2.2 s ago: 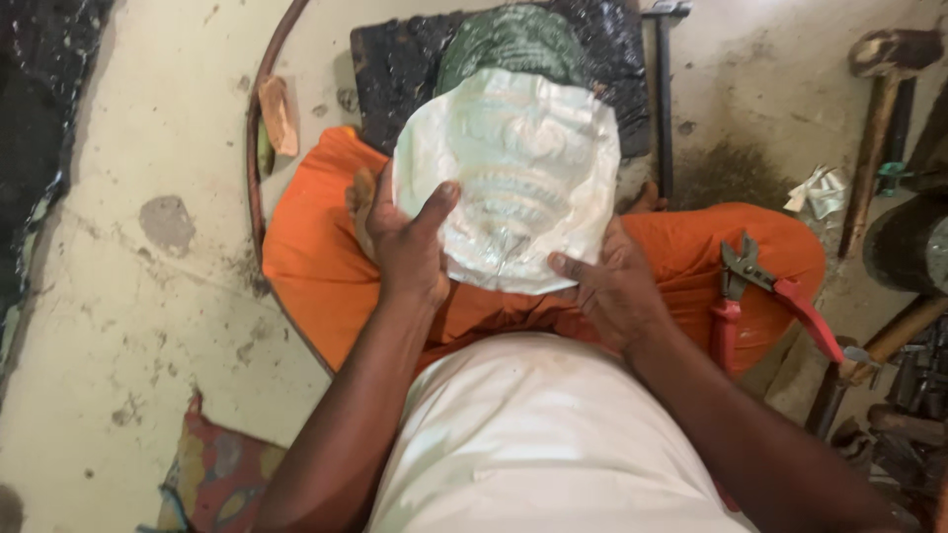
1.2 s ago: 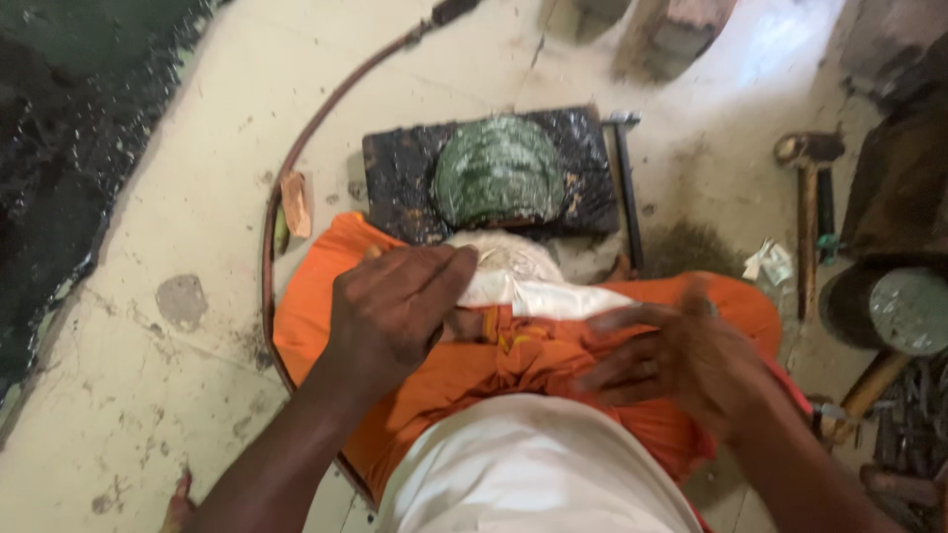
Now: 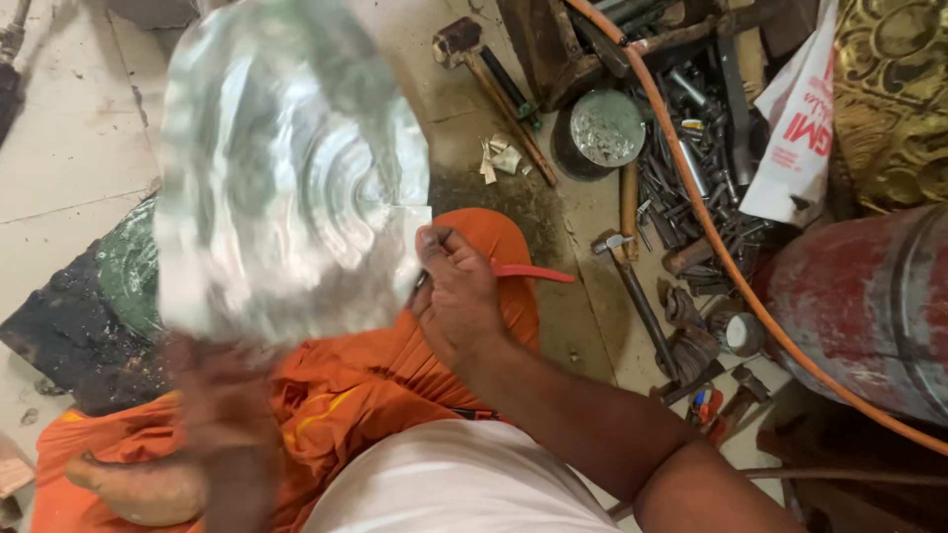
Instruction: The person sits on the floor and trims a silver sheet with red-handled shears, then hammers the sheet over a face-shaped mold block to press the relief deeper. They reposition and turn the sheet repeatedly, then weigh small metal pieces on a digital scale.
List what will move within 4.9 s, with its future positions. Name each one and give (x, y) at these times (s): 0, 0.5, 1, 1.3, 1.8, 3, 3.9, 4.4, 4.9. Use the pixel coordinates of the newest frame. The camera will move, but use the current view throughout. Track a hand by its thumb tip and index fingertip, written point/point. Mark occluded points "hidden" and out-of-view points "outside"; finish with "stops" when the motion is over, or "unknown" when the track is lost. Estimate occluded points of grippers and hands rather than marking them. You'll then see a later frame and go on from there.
embossed silver sheet: (289, 170) (277, 195) (194, 192) (341, 140) (276, 103) (585, 123) (567, 131) (566, 137) (583, 141)
small black-handled hammer: (282, 211) (282, 211) (282, 211) (332, 220) (381, 228) (676, 253) (595, 196) (586, 190) (590, 180)
cylindrical metal anvil: (601, 133) (605, 126) (588, 147) (553, 175) (570, 174) stops
left hand: (182, 453)/(139, 327) (264, 282)/(222, 239) (204, 279)/(142, 228) (303, 182)/(260, 158) (242, 165)/(229, 149) (513, 145)/(526, 106) (487, 154)/(493, 107) (488, 147)/(495, 108) (507, 150)/(498, 115)
right hand: (427, 228)/(422, 233) (564, 149)/(600, 119) (557, 121)/(610, 88) (557, 163)/(587, 122) (412, 227)/(394, 204) (655, 315)/(669, 294) (597, 269)/(599, 231) (591, 264)/(592, 226) (609, 267)/(604, 226)

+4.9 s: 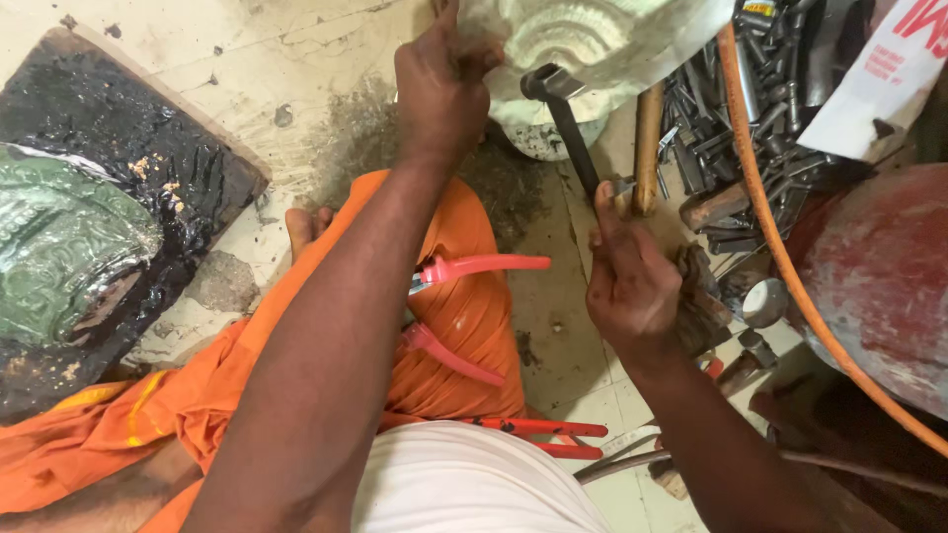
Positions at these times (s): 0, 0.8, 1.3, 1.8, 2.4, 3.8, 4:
embossed silver sheet: (590, 41) (586, 44) (586, 35) (590, 40) (590, 44) (608, 40) (610, 41)
small black-handled hammer: (579, 157) (578, 160) (591, 165) (594, 166) (588, 157) (601, 160) (596, 164)
left hand: (480, 54)/outside (484, 53)/outside (479, 54)/outside (479, 60)/outside (484, 38)/outside (500, 52)/outside (494, 53)/outside

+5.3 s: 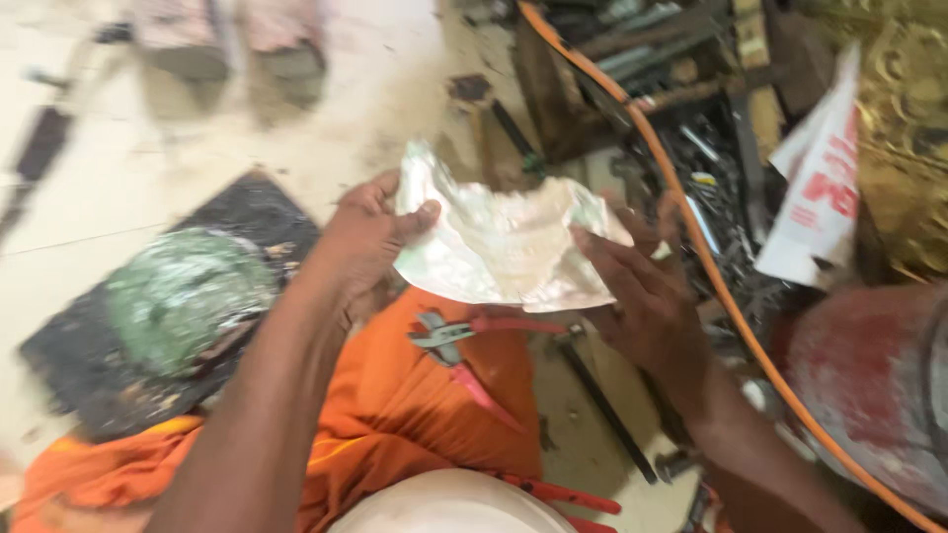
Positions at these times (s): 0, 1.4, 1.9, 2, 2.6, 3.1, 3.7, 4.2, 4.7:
embossed silver sheet: (511, 240) (404, 411) (408, 430) (402, 429) (395, 429) (405, 428) (398, 424) (394, 416) (383, 414)
left hand: (446, 202)/(453, 182) (394, 428)/(351, 386) (398, 460)/(349, 423) (398, 450)/(352, 407) (379, 448)/(355, 384) (404, 434)/(358, 406) (389, 422)/(350, 389) (386, 407)/(359, 370) (377, 392)/(361, 363)
right hand: (573, 292)/(588, 246) (448, 389)/(457, 351) (448, 412)/(446, 360) (440, 412)/(443, 376) (434, 408)/(430, 368) (436, 414)/(434, 382) (417, 406)/(424, 370) (422, 394)/(411, 330) (481, 341)/(471, 293)

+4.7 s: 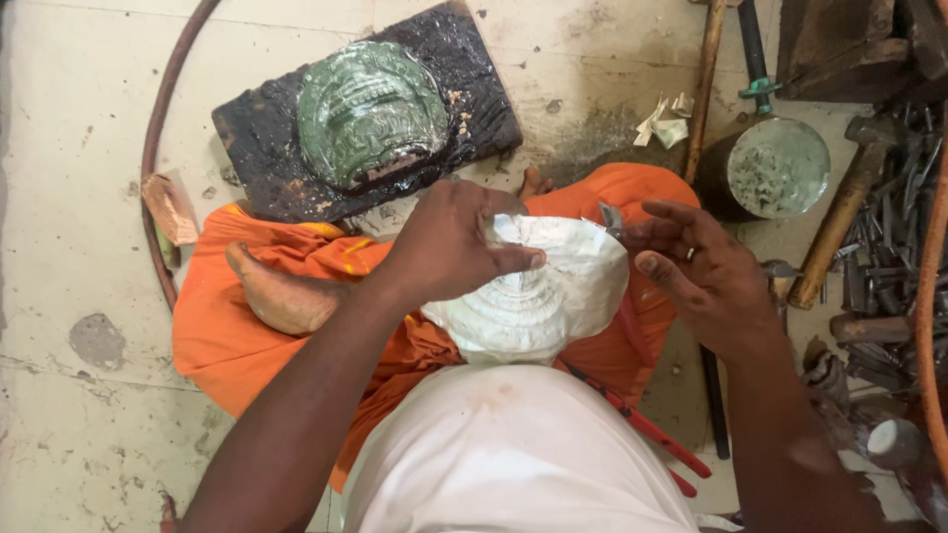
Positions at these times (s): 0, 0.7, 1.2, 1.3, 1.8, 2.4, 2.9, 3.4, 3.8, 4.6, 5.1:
embossed silver sheet: (530, 287) (471, 193) (460, 138) (461, 110) (374, 111) (373, 108) (379, 110) (370, 106) (372, 106) (370, 100) (375, 62)
red-handled shears: (625, 252) (625, 252) (625, 252) (625, 252) (625, 252) (625, 252) (625, 252) (638, 253) (628, 253) (683, 294) (665, 379)
left hand: (537, 264)/(522, 233) (419, 133)/(418, 129) (298, 107)/(287, 103) (295, 145)/(283, 140) (365, 186)/(330, 154) (420, 143)/(392, 92) (415, 129)/(396, 91) (432, 190)/(411, 129) (411, 191)/(407, 128) (385, 185)/(391, 128) (345, 118)/(351, 72)
right hand: (644, 258)/(650, 206) (581, 255)/(564, 243) (550, 198)/(543, 187) (550, 166)/(542, 150) (463, 151)/(458, 153) (475, 204)/(465, 191) (487, 165)/(486, 137) (678, 228)/(686, 197) (644, 233)/(652, 199) (653, 296)/(708, 245) (656, 356)/(689, 322)

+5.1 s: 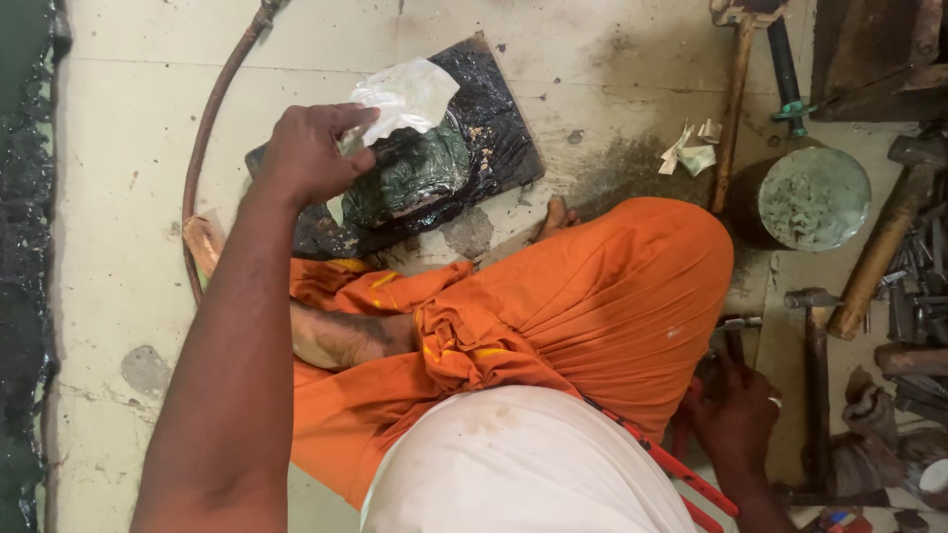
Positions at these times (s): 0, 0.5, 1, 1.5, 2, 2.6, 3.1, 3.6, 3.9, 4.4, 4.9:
embossed silver sheet: (397, 107) (394, 140) (393, 143) (389, 151) stops
red-handled shears: (696, 407) (696, 419) (735, 408) stops
left hand: (369, 159)/(375, 114) (410, 216)/(421, 175) (417, 217)/(425, 171) (379, 274)/(366, 222) (420, 321)/(418, 304) (417, 336)/(396, 325) (379, 315)/(343, 328) (381, 310)/(372, 315) (377, 302)/(364, 311) (378, 300)/(361, 310) (369, 295)/(361, 304)
right hand: (686, 382)/(721, 347) (688, 392)/(716, 354) (756, 316)/(775, 296) (708, 280)/(741, 249) (635, 208)/(647, 186) (649, 199)/(659, 183) (661, 194)/(672, 184) stops

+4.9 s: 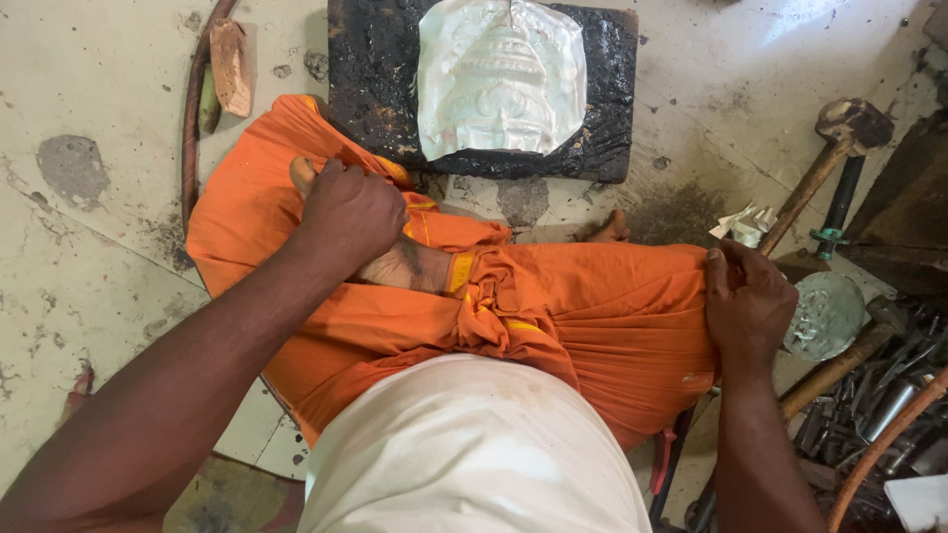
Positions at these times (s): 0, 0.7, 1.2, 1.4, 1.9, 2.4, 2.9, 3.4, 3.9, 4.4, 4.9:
embossed silver sheet: (502, 77) (502, 77) (502, 77) (502, 77) (502, 77) (500, 79) (505, 78) (507, 79) (504, 75) (528, 76) (502, 75)
left hand: (384, 209)/(371, 214) (398, 216)/(372, 220) (391, 211)/(375, 215) (393, 212)/(377, 217) (424, 149)/(402, 140) (430, 127)/(407, 103) (442, 137)/(433, 114) (441, 145)/(428, 127) (458, 138)/(449, 133) (507, 142)/(498, 130) (469, 166)/(465, 96)
right hand: (714, 250)/(725, 245) (715, 250)/(726, 244) (715, 250)/(725, 245) (714, 250)/(725, 243) (715, 250)/(726, 242) (714, 251)/(727, 243) (722, 253)/(736, 242) (726, 254)/(741, 245) (729, 254)/(744, 244) (743, 252)/(759, 247) (738, 254)/(752, 243)

